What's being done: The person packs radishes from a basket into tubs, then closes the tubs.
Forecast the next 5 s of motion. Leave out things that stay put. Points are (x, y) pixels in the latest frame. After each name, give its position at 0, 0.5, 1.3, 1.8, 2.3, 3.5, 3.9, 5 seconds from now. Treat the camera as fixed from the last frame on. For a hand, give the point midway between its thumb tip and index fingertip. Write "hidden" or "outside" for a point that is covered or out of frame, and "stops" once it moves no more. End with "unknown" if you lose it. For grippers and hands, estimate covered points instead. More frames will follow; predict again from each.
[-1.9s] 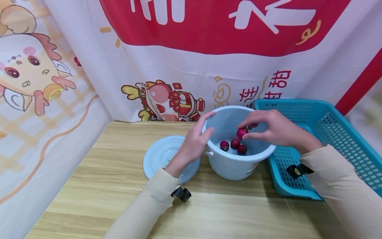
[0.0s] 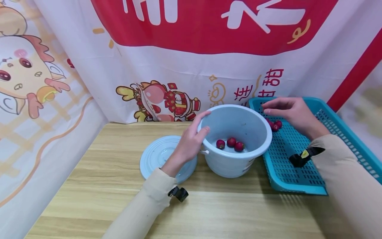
red radish: hidden hidden hidden hidden hidden (264, 100) (251, 103) (228, 121)
right hand: (261, 107) (262, 114) (264, 129) (263, 132) unknown

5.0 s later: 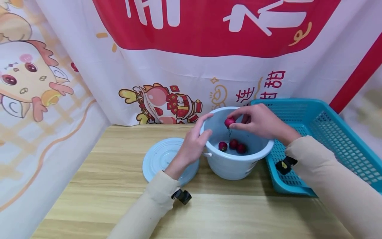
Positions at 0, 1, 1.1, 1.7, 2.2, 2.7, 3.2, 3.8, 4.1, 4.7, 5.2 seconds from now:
red radish: (271, 125) (271, 125) (271, 125) (271, 125) (271, 125) (271, 125) (271, 125) (272, 124) (272, 124) (272, 117) (268, 108)
right hand: (227, 124) (228, 123) (228, 121) (250, 104) (271, 104) (269, 111) (271, 120) (269, 126) (269, 126) (268, 116) (265, 106)

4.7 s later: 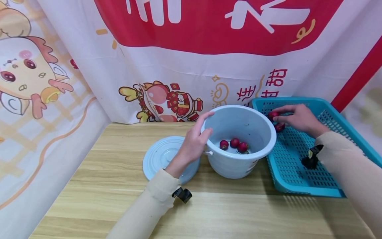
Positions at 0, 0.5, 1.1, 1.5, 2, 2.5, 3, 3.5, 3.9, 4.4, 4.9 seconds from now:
red radish: (273, 116) (270, 107) (262, 98) (244, 105) (233, 116) (232, 121) (232, 123) (245, 144) hidden hidden hidden
right hand: (269, 114) (267, 105) (259, 96) (241, 104) (231, 116) (229, 122) (229, 124) (229, 123) (230, 122) (241, 110) (266, 103)

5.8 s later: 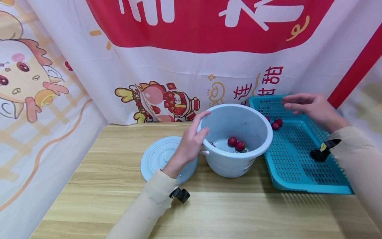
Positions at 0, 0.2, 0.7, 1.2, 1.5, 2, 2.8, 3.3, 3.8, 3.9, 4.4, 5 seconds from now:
small red radish: (275, 125) (275, 125) (275, 125) (275, 125) (275, 125) (277, 126) (277, 126) (278, 121) (276, 107) (277, 104) (271, 98) (240, 108)
right hand: (280, 102) (278, 104) (275, 114) (273, 120) (271, 122) (273, 124) (273, 125) (273, 120) (272, 105) (273, 103) (268, 97) (236, 107)

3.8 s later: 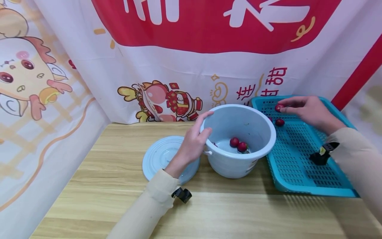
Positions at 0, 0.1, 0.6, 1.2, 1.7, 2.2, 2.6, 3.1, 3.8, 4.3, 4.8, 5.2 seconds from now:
small red radish: (279, 108) (281, 106) (275, 99) (244, 109) (232, 118) (231, 121) (230, 124) (229, 148) hidden hidden hidden hidden
right hand: (276, 106) (277, 104) (271, 98) (240, 108) (230, 118) (228, 123) (228, 122) (229, 122) (239, 109) (267, 102) (284, 101) (286, 104)

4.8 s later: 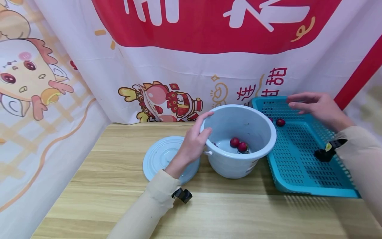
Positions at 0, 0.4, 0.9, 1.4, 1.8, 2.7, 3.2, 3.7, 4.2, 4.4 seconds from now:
small red radish: (281, 123) (281, 123) (281, 123) (281, 123) (280, 122) (280, 120) (276, 115) (278, 101) (272, 95) (266, 97)
right hand: (285, 101) (286, 104) (284, 109) (279, 117) (278, 120) (276, 120) (272, 113) (274, 99) (270, 93) (263, 95)

